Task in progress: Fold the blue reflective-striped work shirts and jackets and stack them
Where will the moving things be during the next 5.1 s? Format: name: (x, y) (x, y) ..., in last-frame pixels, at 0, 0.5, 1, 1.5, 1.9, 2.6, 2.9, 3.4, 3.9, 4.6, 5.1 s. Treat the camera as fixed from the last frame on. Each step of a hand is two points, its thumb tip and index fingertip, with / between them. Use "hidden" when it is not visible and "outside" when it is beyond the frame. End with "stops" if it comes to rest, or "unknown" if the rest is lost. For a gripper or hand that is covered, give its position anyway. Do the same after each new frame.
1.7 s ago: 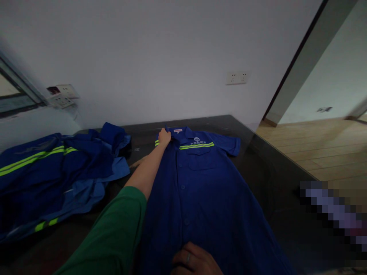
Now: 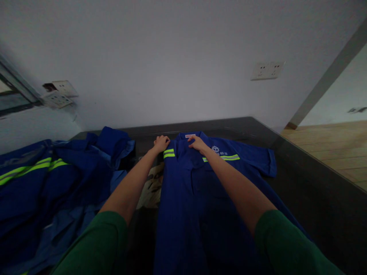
blue short-sleeved work shirt with reflective stripes: (206, 202) (214, 205) (212, 209) (211, 212) (212, 212) (218, 234) (217, 238) (213, 233) (213, 231) (213, 228) (214, 222)
left hand: (170, 141)/(170, 141) (171, 142)/(171, 141) (189, 158)/(185, 151) (187, 157)/(181, 147) (186, 160)/(185, 152) outside outside (192, 211)/(189, 190) (195, 202)/(193, 181) (194, 197)/(194, 181) (177, 151)/(177, 144)
right hand: (190, 147)/(189, 141) (202, 147)/(199, 146) (203, 167)/(198, 158) (206, 171)/(202, 158) (207, 170)/(203, 158) (196, 174)/(189, 168) (192, 177)/(190, 174) (199, 180)/(194, 172) (199, 186)/(192, 178) (197, 184)/(190, 175) (184, 192)/(182, 177)

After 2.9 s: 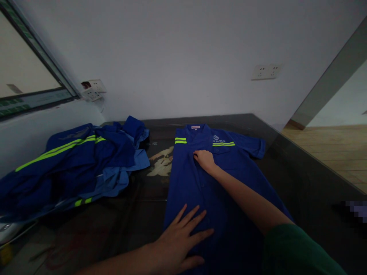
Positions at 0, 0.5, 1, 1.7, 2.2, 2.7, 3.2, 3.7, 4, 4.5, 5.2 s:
blue short-sleeved work shirt with reflective stripes: (210, 189) (209, 192) (209, 191) (208, 189) (210, 189) (208, 186) (209, 192) (208, 189) (208, 186) (210, 197) (212, 206)
left hand: (200, 270)/(216, 233) (194, 174)/(192, 163) (197, 171)/(195, 158) (195, 169)/(197, 159) (184, 138)/(184, 133) (180, 137)/(179, 133) (178, 130)/(176, 131) (183, 134)/(184, 133) (187, 151)/(187, 145) (184, 168)/(185, 157) (192, 273)/(215, 245)
right hand: (195, 155)/(193, 154) (200, 158)/(196, 153) (200, 161)/(195, 156) (198, 159)/(193, 154) (188, 164)/(187, 155) (189, 164)/(188, 155) (189, 163)/(187, 156) (189, 164)/(187, 156) (189, 164)/(187, 156) (190, 175)/(187, 166) (197, 179)/(200, 178)

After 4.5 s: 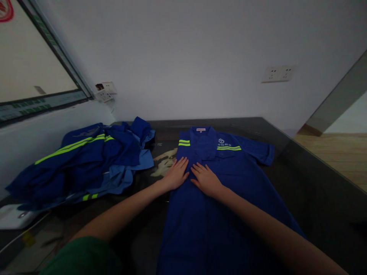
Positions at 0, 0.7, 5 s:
blue short-sleeved work shirt with reflective stripes: (212, 202) (214, 212) (203, 207)
left hand: (187, 171)/(189, 160) outside/(214, 254) (185, 139)/(186, 133)
right hand: (193, 178)/(190, 168) (199, 182)/(202, 182) outside

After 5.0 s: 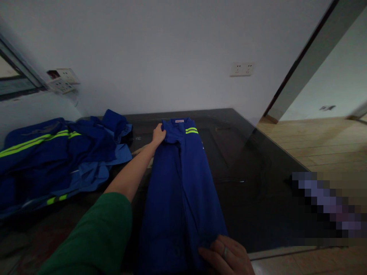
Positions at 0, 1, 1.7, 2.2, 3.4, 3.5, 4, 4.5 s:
blue short-sleeved work shirt with reflective stripes: (181, 187) (179, 181) (182, 167) (181, 167) (182, 169) (182, 170) (180, 170) (180, 177)
left hand: (164, 131)/(164, 125) (162, 139)/(163, 129) (185, 140)/(183, 134) (181, 136)/(180, 135) (172, 135)/(171, 130) (172, 135)/(171, 129) (173, 149)/(183, 140) (177, 146)/(178, 140)
right hand: (209, 257)/(199, 252) (203, 259)/(199, 256) (193, 125)/(197, 127) (197, 123)/(196, 121) (191, 130)/(192, 127) (192, 130)/(193, 127) (182, 152)/(178, 152) (181, 155)/(178, 150)

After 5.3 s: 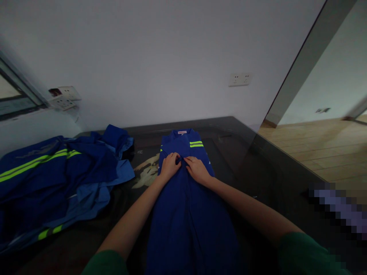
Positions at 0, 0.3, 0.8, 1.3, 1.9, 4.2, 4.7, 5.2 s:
blue short-sleeved work shirt with reflective stripes: (188, 196) (188, 197) (188, 198) (190, 211) (190, 211) (192, 213) (192, 211) (192, 209)
left hand: (180, 162)/(180, 159) (180, 162)/(181, 163) (178, 165)/(182, 162) (172, 192)/(180, 185) outside (167, 165)/(167, 167) (164, 167)/(157, 167) (167, 160)/(165, 159)
right hand: (187, 166)/(183, 159) (184, 164)/(181, 158) (182, 163)/(181, 156) (181, 170)/(180, 156) outside (203, 163)/(201, 156) (204, 163)/(204, 157) (202, 160)/(204, 156)

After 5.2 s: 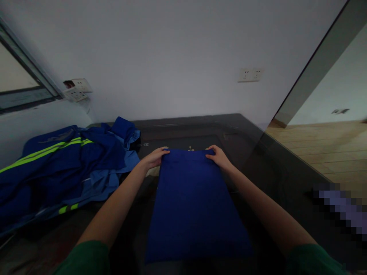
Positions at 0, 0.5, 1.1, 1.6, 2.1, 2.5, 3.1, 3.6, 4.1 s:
left hand: (172, 152)/(170, 152) (166, 158)/(163, 155) (170, 156)/(169, 153) (190, 176)/(193, 167) (181, 174)/(181, 163) (182, 165)/(184, 155) (190, 208)/(196, 191) (172, 221)/(179, 202) (184, 242)/(191, 214)
right hand: (206, 155)/(208, 151) (204, 158)/(203, 150) (209, 157)/(205, 151) (194, 176)/(192, 164) (204, 180)/(206, 167) (196, 163)/(197, 154) (196, 199)/(190, 183) (217, 208)/(213, 190) (211, 243)/(203, 214)

